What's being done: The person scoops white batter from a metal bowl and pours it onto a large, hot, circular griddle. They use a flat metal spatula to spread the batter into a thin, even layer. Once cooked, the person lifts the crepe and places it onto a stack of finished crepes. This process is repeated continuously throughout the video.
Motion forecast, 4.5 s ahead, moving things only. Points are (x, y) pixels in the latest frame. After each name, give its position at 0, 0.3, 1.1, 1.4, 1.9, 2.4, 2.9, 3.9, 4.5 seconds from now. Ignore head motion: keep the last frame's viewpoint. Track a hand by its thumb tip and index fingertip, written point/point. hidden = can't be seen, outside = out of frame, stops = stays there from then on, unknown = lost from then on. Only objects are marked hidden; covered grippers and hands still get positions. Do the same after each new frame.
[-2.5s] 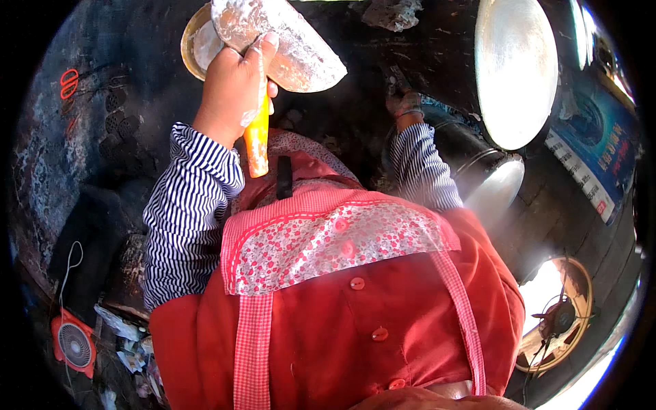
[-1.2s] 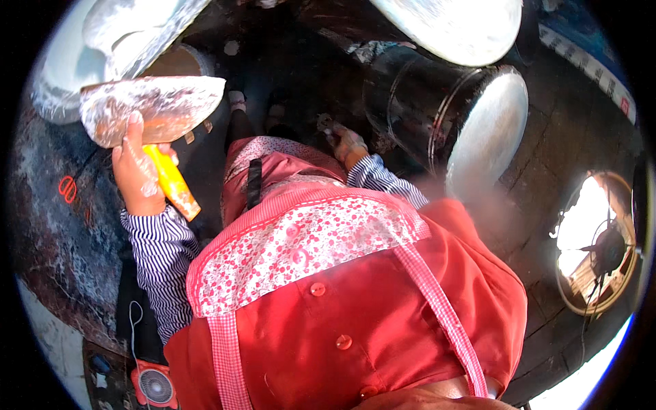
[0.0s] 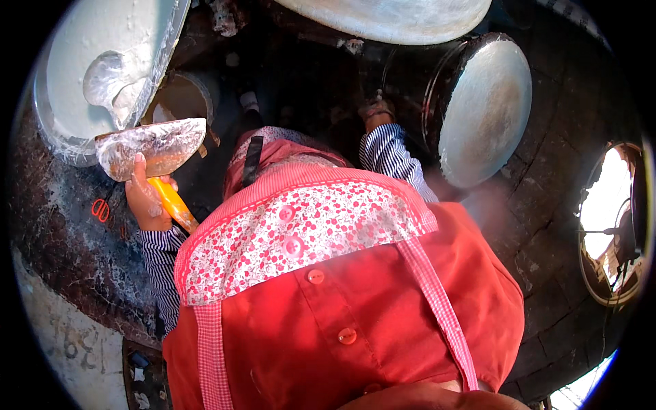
metal ladle with orange handle: (162, 192) (172, 194) (110, 122) (119, 157) (104, 149) (135, 135) hidden hidden hidden
flat half-moon metal spatula: (152, 147) (162, 148) (149, 49) (246, 36) (243, 36) (144, 55) hidden hidden outside
left hand: (138, 155)/(149, 154) (145, 158)/(161, 159) (128, 148)/(121, 146) (128, 177)/(128, 183) (104, 181)/(100, 177) (133, 146)/(147, 149) unknown
right hand: (364, 102)/(368, 104) (341, 85)/(336, 84) (195, 65)/(198, 35) (296, 51)/(291, 15) (279, 54)/(270, 20) (167, 30)/(165, 30) unknown

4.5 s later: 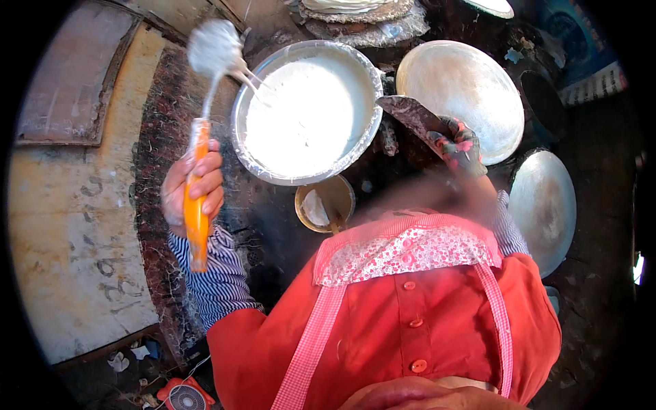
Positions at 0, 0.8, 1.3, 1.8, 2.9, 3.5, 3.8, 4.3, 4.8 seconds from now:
metal ladle with orange handle: (202, 125) (266, 110) (542, 139) (549, 156) (542, 132) (503, 65) (475, 47) (453, 40) (447, 44)
flat half-moon metal spatula: (415, 119) (478, 166) (533, 240) (536, 252) (571, 183) (555, 149) (548, 139) (542, 137) (538, 129)
left hand: (187, 152)/(211, 144) (247, 118)/(262, 121) (533, 138)/(529, 149) (535, 150)/(538, 149) (522, 138)/(528, 129) (493, 91)/(495, 80) (473, 69)/(470, 65) (453, 62)/(451, 57) (448, 65)/(446, 59)
right hand: (434, 136)/(433, 120) (486, 180)/(488, 171) (531, 254)/(538, 255) (529, 261)/(536, 263) (565, 192)/(574, 194) (556, 162)/(558, 161) (545, 150)/(546, 151) (545, 154)/(546, 154) (540, 147)/(541, 146)

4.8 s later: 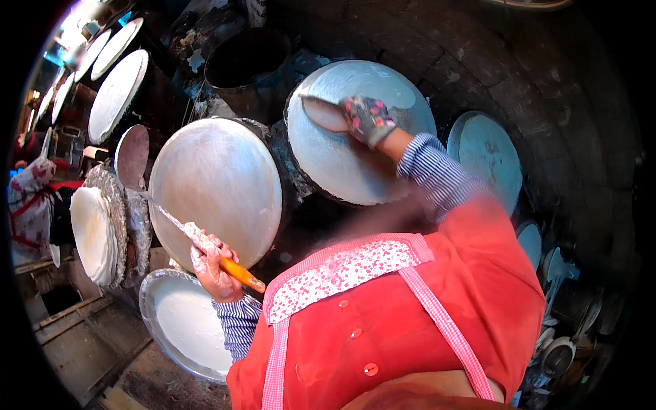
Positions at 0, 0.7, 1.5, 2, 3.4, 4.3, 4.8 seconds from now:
metal ladle with orange handle: (184, 228) (211, 282) (231, 306) (223, 297) (231, 274) (214, 269) (216, 246)
flat half-moon metal spatula: (326, 106) (325, 148) (364, 147) (365, 140) (375, 91) (399, 96) (407, 110)
left hand: (212, 249)/(203, 233) (244, 293)/(229, 278) (258, 309)/(242, 296) (250, 302)/(236, 290) (260, 287)/(248, 272) (250, 280)/(235, 266) (246, 266)/(236, 252)
right hand: (349, 117)/(348, 113) (354, 139)/(346, 140) (381, 117)/(373, 119) (379, 116)/(371, 118) (391, 91)/(388, 81) (403, 94)/(409, 88) (411, 117)/(415, 112)

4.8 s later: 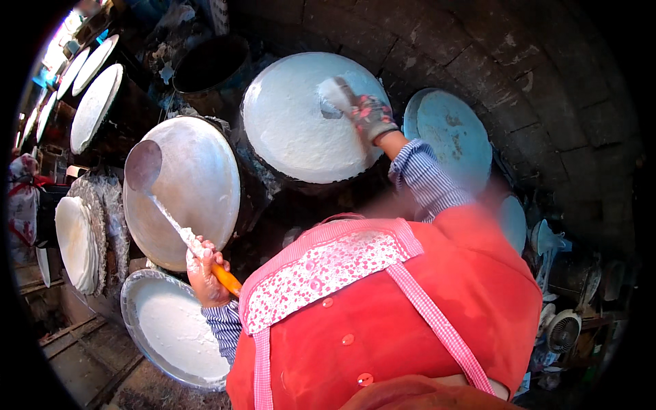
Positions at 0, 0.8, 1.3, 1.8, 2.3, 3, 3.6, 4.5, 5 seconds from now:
metal ladle with orange handle: (182, 232) (266, 156) (262, 151) (242, 192) (216, 361) (229, 369) outside (153, 254) (167, 206)
flat half-moon metal spatula: (350, 102) (358, 126) (302, 48) (307, 100) (235, 228) (203, 339) outside (250, 168) (192, 162)
left hand: (208, 248)/(200, 238) (275, 184)/(267, 169) (271, 180)/(277, 170) (237, 225)/(255, 205) (222, 366)/(223, 356) (237, 374)/(242, 370) outside (162, 271)/(169, 259) (181, 238)/(164, 224)
right hand: (353, 108)/(358, 103) (362, 132)/(365, 126) (308, 71)/(314, 62) (319, 97)/(323, 96) (260, 226)/(249, 221) (194, 325)/(192, 323) (127, 394)/(122, 394) (271, 167)/(258, 158) (217, 170)/(213, 160)

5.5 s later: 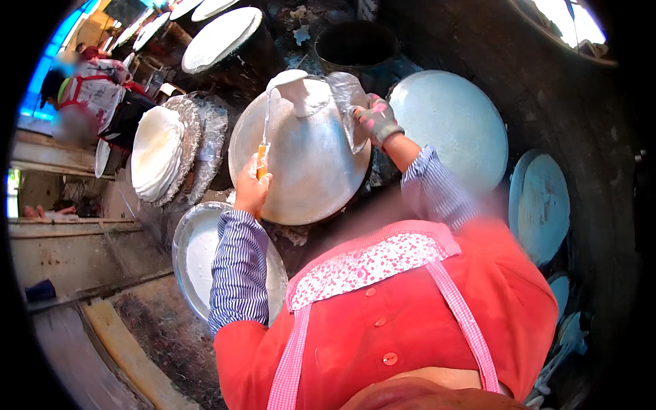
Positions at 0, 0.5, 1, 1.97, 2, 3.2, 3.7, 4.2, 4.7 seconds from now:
metal ladle with orange handle: (264, 141) (257, 138) (237, 159) (215, 280) (215, 281) (237, 301) (252, 306) (264, 312) (270, 314)
flat half-moon metal spatula: (350, 108) (323, 101) (308, 86) (277, 88) (271, 91) (265, 178) (242, 174) (301, 168) (312, 192)
left hand: (269, 179)/(262, 159) (244, 167)/(242, 146) (255, 192)/(246, 171) (238, 287)/(229, 280) (238, 287)/(230, 280) (258, 301)/(248, 297) (273, 303)/(262, 301) (281, 306)/(270, 305) (288, 308)/(276, 306)
right hand: (354, 107)/(357, 100) (321, 106)/(330, 98) (313, 99)/(319, 91) (284, 101)/(286, 95) (283, 100)/(285, 94) (288, 163)/(283, 164) (255, 159)/(252, 160) (305, 142)/(302, 143) (310, 166)/(309, 169)

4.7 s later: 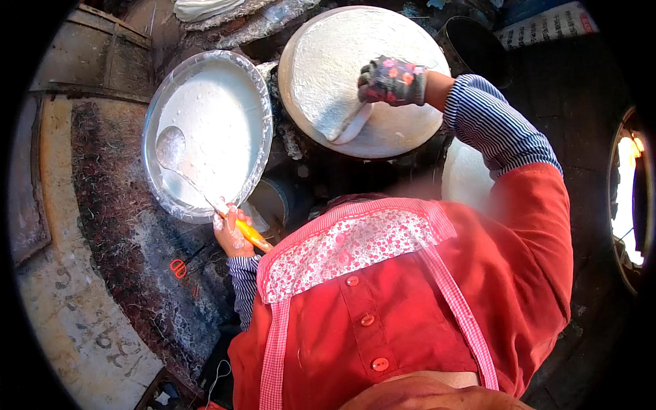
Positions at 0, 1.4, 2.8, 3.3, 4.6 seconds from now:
metal ladle with orange handle: (211, 201) (209, 196) (200, 173) (270, 119) (207, 184)
flat half-moon metal spatula: (352, 118) (386, 113) (397, 58) (418, 101) (368, 93)
left hand: (233, 208)/(223, 197) (227, 213)/(223, 198) (217, 197)/(213, 180) (275, 153)/(274, 130) (217, 209)/(222, 189)
right hand: (372, 95)/(369, 97) (407, 128)/(411, 118) (407, 70)/(413, 71) (424, 105)/(428, 108) (380, 107)/(383, 104)

